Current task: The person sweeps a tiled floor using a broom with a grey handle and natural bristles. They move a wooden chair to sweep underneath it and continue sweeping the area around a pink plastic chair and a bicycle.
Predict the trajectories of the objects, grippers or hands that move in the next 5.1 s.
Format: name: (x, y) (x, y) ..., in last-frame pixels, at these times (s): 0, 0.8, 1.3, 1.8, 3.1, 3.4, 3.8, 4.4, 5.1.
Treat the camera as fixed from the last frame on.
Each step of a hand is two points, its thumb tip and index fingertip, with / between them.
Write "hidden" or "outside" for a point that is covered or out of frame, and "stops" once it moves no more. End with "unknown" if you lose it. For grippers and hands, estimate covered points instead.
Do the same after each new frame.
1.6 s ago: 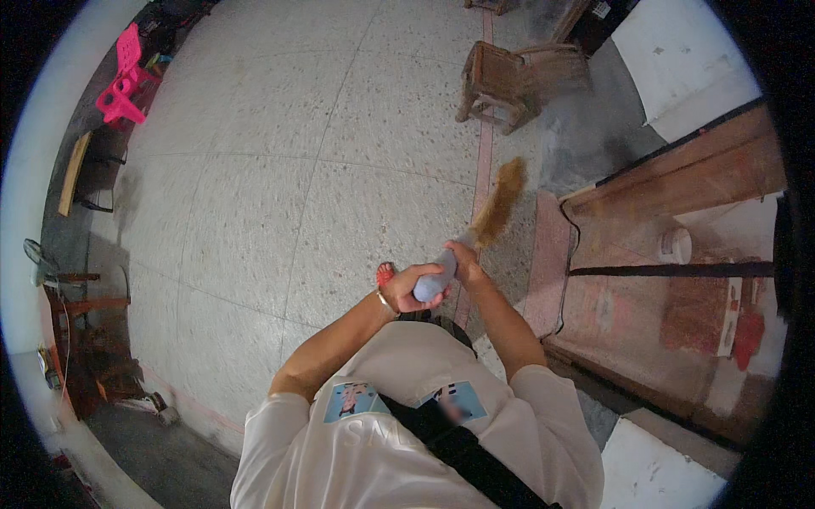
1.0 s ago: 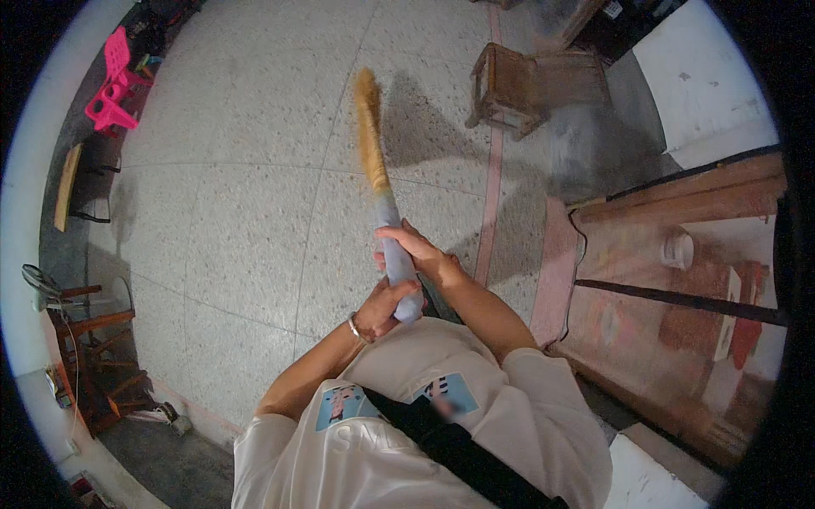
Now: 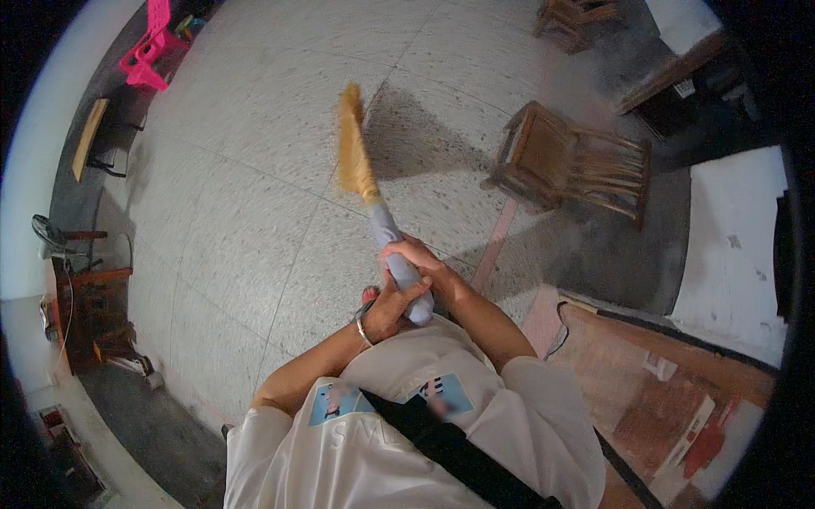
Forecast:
grey-handled straw broom: (376, 207) (331, 206) (380, 196) (331, 190) (472, 50) (480, 61) (434, 10) (536, 42) (490, 1)
left hand: (424, 279)/(416, 267) (348, 269)/(357, 274) (353, 270)/(363, 273) (322, 261)/(329, 260) (479, 88)/(474, 95) (461, 62)/(461, 74) (449, 26)/(446, 35) (491, 14)/(498, 29) (510, 16)/(513, 25)
right hand: (388, 250)/(386, 245) (331, 247)/(339, 236) (356, 235)/(359, 236) (321, 229)/(322, 231) (456, 81)/(456, 82) (449, 84)/(448, 89) (426, 36)/(425, 39) (516, 43)/(515, 47) (490, 21)/(489, 25)

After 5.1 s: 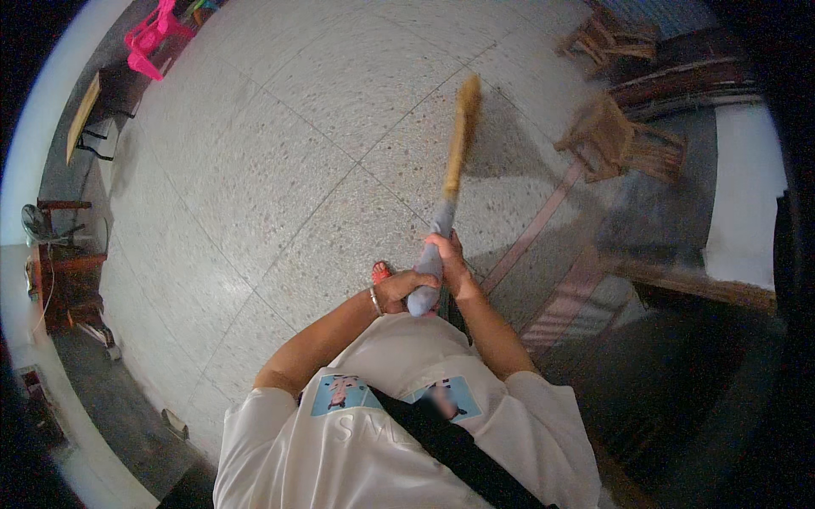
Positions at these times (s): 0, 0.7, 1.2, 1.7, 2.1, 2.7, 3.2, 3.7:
grey-handled straw broom: (448, 201) (325, 199) (472, 184) (484, 171) (469, 139) (437, 173) (431, 137) (532, 150)
left hand: (438, 282)/(441, 286) (353, 278)/(357, 275) (437, 254)/(439, 262) (465, 219)/(468, 230) (480, 219)/(480, 225) (426, 231)/(432, 237) (459, 219)/(451, 210) (612, 339)/(687, 229)
right hand: (432, 236)/(435, 232) (333, 240)/(337, 233) (440, 214)/(440, 214) (454, 199)/(454, 196) (454, 184)/(455, 180) (408, 210)/(409, 211) (427, 183)/(426, 180) (515, 162)/(514, 168)

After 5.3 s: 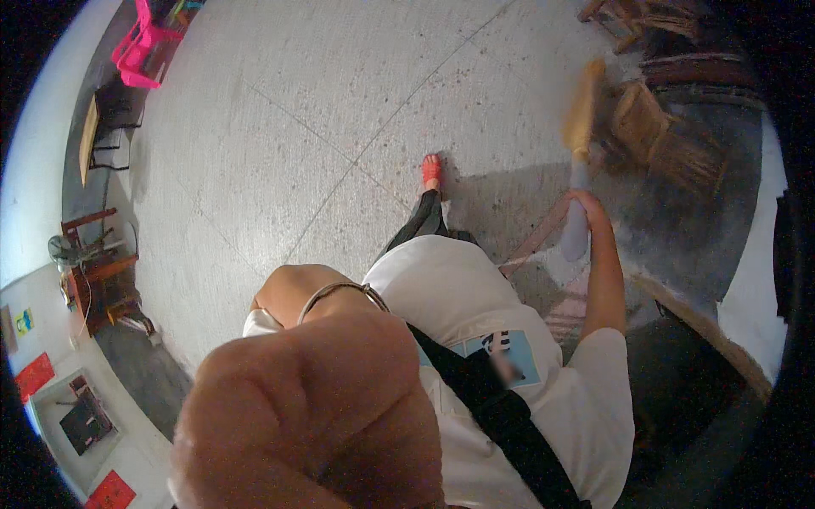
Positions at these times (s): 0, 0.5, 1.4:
grey-handled straw broom: (579, 160) (468, 115) (524, 84)
right hand: (567, 194)/(567, 198) (497, 167)/(498, 155) (544, 125)/(542, 114)

